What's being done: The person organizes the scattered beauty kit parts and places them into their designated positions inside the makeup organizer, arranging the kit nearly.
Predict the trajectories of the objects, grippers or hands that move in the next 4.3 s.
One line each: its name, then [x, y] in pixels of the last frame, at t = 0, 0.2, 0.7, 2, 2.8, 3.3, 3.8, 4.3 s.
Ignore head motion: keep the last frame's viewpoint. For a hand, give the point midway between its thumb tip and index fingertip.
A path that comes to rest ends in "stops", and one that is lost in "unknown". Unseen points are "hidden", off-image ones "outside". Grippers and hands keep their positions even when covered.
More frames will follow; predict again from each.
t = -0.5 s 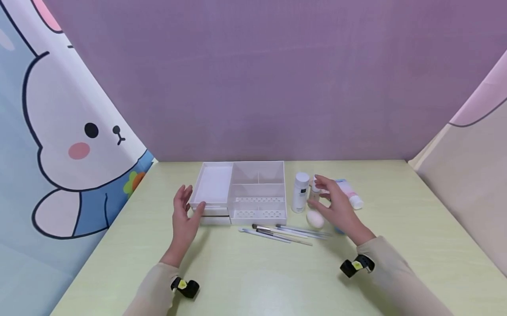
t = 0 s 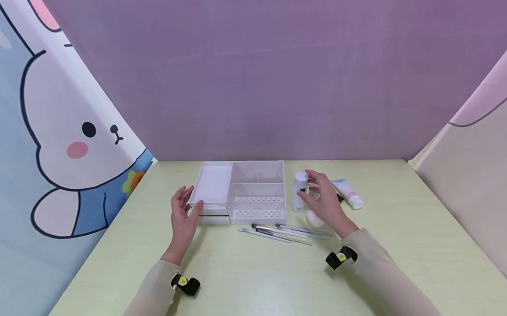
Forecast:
white bottle with dark label: [299, 191] [299, 191] [297, 191] [297, 189] [290, 175] [280, 168] [269, 166] [257, 163]
right hand: [302, 182] [301, 181] [297, 180] [295, 180] [287, 164] [278, 157] [266, 153] [254, 150]

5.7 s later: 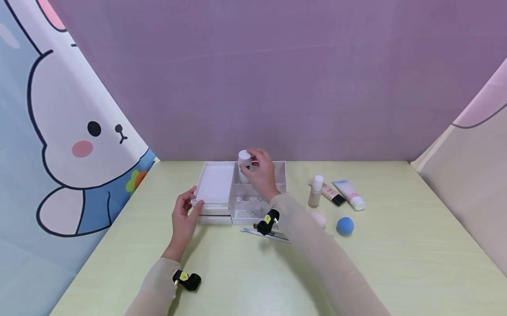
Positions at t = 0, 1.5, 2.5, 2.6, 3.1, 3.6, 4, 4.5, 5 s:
right hand: [242, 158] [240, 165] [249, 157] [251, 157] [267, 163] [296, 170] [315, 174] [325, 180] [318, 185]

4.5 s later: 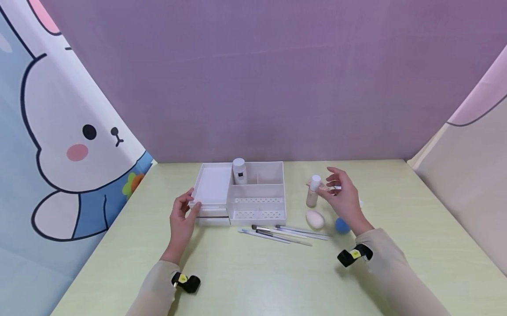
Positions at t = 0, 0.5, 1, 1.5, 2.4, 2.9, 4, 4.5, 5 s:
small beige bottle with white cap: [314, 191] [313, 191] [313, 191] [313, 191] [312, 191] [311, 190] [302, 174] [291, 168] [275, 167]
right hand: [322, 180] [316, 185] [313, 184] [314, 184] [314, 183] [312, 181] [302, 164] [291, 159] [274, 158]

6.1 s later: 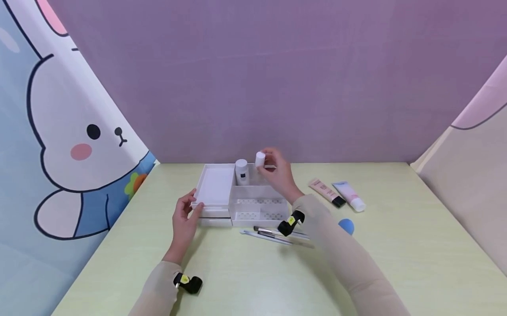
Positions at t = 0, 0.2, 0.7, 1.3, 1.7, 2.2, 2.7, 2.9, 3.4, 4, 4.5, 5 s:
small beige bottle with white cap: [260, 169] [257, 169] [255, 173] stops
right hand: [259, 160] [256, 161] [253, 167] [252, 175] [251, 175] [255, 170] [268, 158] [276, 155] [295, 155] [316, 171] [325, 184] [326, 190]

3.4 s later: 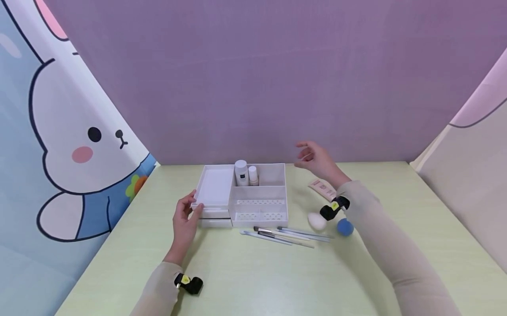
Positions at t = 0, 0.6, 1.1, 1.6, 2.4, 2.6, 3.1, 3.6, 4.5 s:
BB cream tube with black cap: [325, 191] [325, 191] [325, 191] [326, 192] [322, 196] [322, 197] [324, 189] [319, 178] [303, 172]
right hand: [295, 155] [316, 171] [325, 184] [326, 189] [321, 191] [319, 192] [323, 183] [320, 170] [306, 164]

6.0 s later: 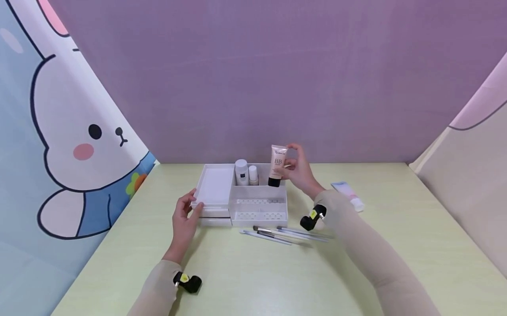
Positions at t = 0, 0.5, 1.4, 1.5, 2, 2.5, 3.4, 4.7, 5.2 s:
BB cream tube with black cap: [277, 165] [272, 165] [267, 171] [266, 172] [265, 175] stops
right hand: [280, 157] [274, 158] [269, 167] [268, 168] [265, 171] [264, 170] [269, 169] [305, 163] [328, 173]

